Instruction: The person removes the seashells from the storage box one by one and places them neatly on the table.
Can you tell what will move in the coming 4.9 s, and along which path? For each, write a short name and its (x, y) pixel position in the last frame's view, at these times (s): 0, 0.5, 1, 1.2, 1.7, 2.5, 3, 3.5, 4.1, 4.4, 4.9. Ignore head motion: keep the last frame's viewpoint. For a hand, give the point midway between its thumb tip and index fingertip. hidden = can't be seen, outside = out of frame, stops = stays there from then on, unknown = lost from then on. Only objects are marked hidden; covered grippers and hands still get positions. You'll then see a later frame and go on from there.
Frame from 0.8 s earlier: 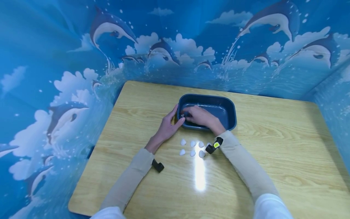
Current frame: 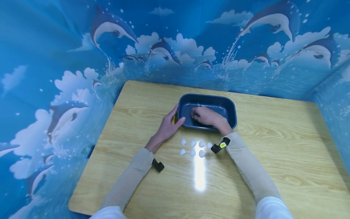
small white seashell: hidden hidden (195, 114) (195, 116) (194, 117) (195, 118) (195, 118) (195, 118) (196, 120) stops
right hand: (192, 117) (194, 116) (195, 114) (195, 115) (195, 116) (195, 117) (194, 117) (194, 118) (194, 121) (195, 121) (197, 121)

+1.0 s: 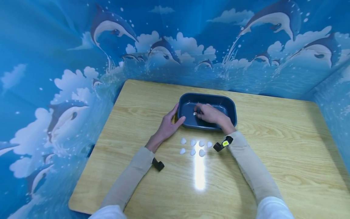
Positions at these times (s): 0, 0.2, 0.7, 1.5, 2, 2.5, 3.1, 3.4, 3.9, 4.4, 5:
small white seashell: (195, 114) (195, 115) (194, 116) (196, 117) (195, 117) (196, 117) (196, 119) (197, 120) (198, 120) (201, 120) (207, 119)
right hand: (195, 113) (195, 114) (195, 115) (195, 116) (195, 117) (194, 117) (194, 120) (195, 120) (198, 121) (200, 121) (208, 120)

